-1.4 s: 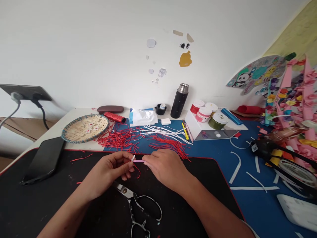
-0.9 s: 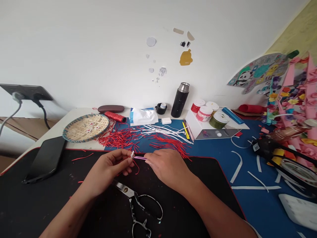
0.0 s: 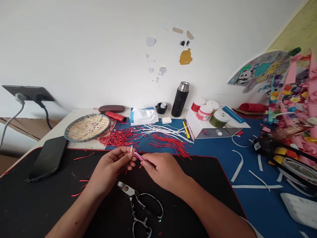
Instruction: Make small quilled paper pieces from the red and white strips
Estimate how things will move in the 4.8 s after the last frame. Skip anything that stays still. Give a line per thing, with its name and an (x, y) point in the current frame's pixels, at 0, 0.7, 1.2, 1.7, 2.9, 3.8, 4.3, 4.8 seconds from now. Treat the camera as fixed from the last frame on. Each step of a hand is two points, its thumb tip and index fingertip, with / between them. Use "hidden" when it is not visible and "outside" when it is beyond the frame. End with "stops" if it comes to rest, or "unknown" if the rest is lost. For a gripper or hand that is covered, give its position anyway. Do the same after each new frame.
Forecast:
pink curved tweezers: (140, 157) (144, 148) (149, 152) (148, 153) (145, 153) (141, 153) stops
small white and red knotted piece: (132, 150) (135, 151) (142, 163) (141, 166) (130, 148) (133, 151) stops
left hand: (137, 154)/(135, 153) (140, 157)/(134, 152) (147, 166)/(142, 162) (144, 166)/(142, 172) (133, 150)/(133, 150) (136, 153)/(136, 154) (136, 154)/(137, 155) (137, 156)/(139, 153)
right hand: (143, 162)/(142, 167) (144, 151)/(143, 154) (142, 156)/(145, 159) (139, 158)/(144, 162) (143, 154)/(136, 156) (143, 156)/(137, 158) (143, 157)/(138, 158) (144, 158)/(141, 158)

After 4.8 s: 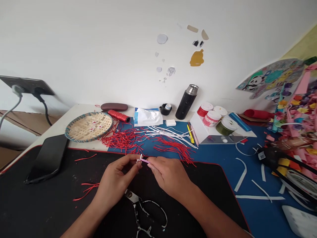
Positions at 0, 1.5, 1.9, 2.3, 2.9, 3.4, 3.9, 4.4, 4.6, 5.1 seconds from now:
pink curved tweezers: (146, 161) (145, 161) (147, 160) (146, 162) (148, 163) (147, 159) (147, 161) (152, 153) (153, 154) (153, 157)
small white and red knotted piece: (140, 159) (139, 157) (140, 157) (140, 158) (139, 157) (140, 157) (140, 158) (141, 157) (143, 160) (145, 164)
left hand: (142, 163)/(144, 159) (144, 160)/(142, 155) (143, 161)/(141, 158) (144, 162)/(142, 158) (144, 161)/(142, 156) (144, 162)/(142, 157) (146, 163)/(143, 157) (144, 162)/(142, 157) (146, 165)/(142, 159) (149, 168)/(142, 163)
right hand: (150, 165)/(145, 164) (143, 165)/(138, 175) (149, 165)/(151, 174) (146, 166)/(146, 176) (145, 166)/(145, 171) (149, 164)/(149, 173) (147, 163)/(143, 174) (152, 155)/(147, 162) (150, 157)/(148, 162) (146, 162)/(150, 165)

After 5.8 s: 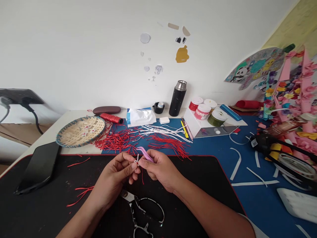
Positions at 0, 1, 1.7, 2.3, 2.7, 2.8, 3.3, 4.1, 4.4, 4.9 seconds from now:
pink curved tweezers: (146, 154) (139, 154) (139, 156) (141, 155) (141, 157) (141, 157) (141, 160) (143, 158) (142, 156) (141, 159)
small white and red knotted piece: (138, 161) (129, 154) (129, 154) (133, 157) (133, 158) (133, 158) (135, 159) (138, 159) stops
left hand: (140, 164)/(134, 162) (133, 157)/(133, 153) (132, 157)/(134, 154) (135, 161)/(137, 154) (137, 162)/(138, 152) (138, 162)/(139, 151) (140, 162)/(140, 153) (142, 162)/(141, 155) (141, 161)/(139, 152) (140, 160)/(139, 151)
right hand: (137, 160)/(145, 163) (140, 153)/(136, 162) (139, 157)/(136, 163) (143, 157)/(141, 164) (143, 159)/(144, 168) (142, 159)/(144, 168) (142, 161)/(144, 170) (143, 158)/(145, 167) (144, 158)/(146, 167) (142, 160)/(144, 169)

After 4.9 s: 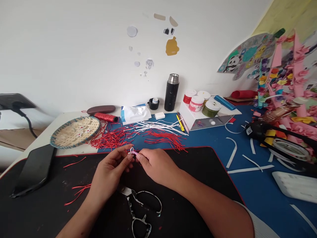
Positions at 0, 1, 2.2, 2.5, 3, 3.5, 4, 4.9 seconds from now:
pink curved tweezers: (137, 153) (137, 155) (138, 153) (139, 145) (144, 150) (143, 149) (141, 147) (139, 149)
small white and red knotted piece: (132, 153) (132, 154) (133, 154) (131, 152) (135, 157) stops
left hand: (135, 154)/(134, 146) (135, 155)/(135, 148) (136, 155)/(135, 149) (134, 154)/(132, 150) (138, 158)/(136, 156) (138, 159)/(138, 164) stops
right hand: (137, 154)/(140, 164) (138, 157)/(141, 165) (139, 154)/(142, 163) (139, 148)/(140, 157) (137, 154)/(144, 158) (136, 154)/(141, 158) (135, 153)/(142, 157) (133, 154)/(141, 157)

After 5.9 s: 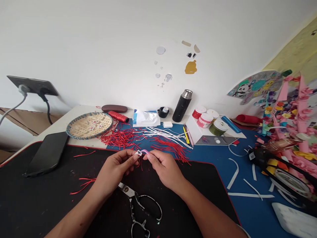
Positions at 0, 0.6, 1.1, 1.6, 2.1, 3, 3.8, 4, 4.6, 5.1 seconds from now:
pink curved tweezers: (147, 152) (146, 153) (146, 154) (145, 155) (144, 157) (144, 161) (153, 154) (153, 155) hidden hidden
small white and red knotted piece: (139, 153) (139, 153) (138, 154) (138, 155) (138, 157) (138, 159) (137, 151) (137, 151) (143, 158) (144, 160)
left hand: (142, 155)/(139, 160) (142, 155)/(139, 160) (141, 155)/(139, 160) (141, 157)/(139, 160) (141, 157)/(139, 162) (142, 158)/(140, 165) (142, 155)/(138, 156) (142, 155)/(138, 155) (148, 162)/(142, 165) (147, 160)/(144, 162)
right hand: (147, 154)/(142, 159) (147, 154)/(142, 160) (146, 155)/(141, 162) (146, 157)/(142, 165) (145, 159)/(142, 167) (145, 161)/(141, 172) (148, 155)/(150, 163) (149, 157)/(150, 162) (145, 159)/(142, 159) (145, 159)/(144, 162)

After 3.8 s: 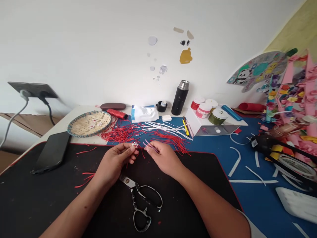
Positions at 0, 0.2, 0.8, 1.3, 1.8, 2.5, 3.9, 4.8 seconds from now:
small white and red knotted piece: (135, 144) (135, 144) (141, 150) (142, 152) (142, 153) stops
left hand: (139, 147)/(136, 149) (139, 147)/(136, 148) (146, 153)/(141, 157) (144, 151)/(142, 154) (143, 150)/(140, 159) (143, 150)/(141, 156) (145, 153)/(142, 160) (142, 151)/(141, 149)
right hand: (146, 148)/(149, 155) (148, 149)/(149, 154) (143, 151)/(141, 152) (143, 151)/(143, 155) (143, 152)/(143, 156) (142, 151)/(143, 156) (143, 151)/(145, 156) (142, 154)/(144, 159)

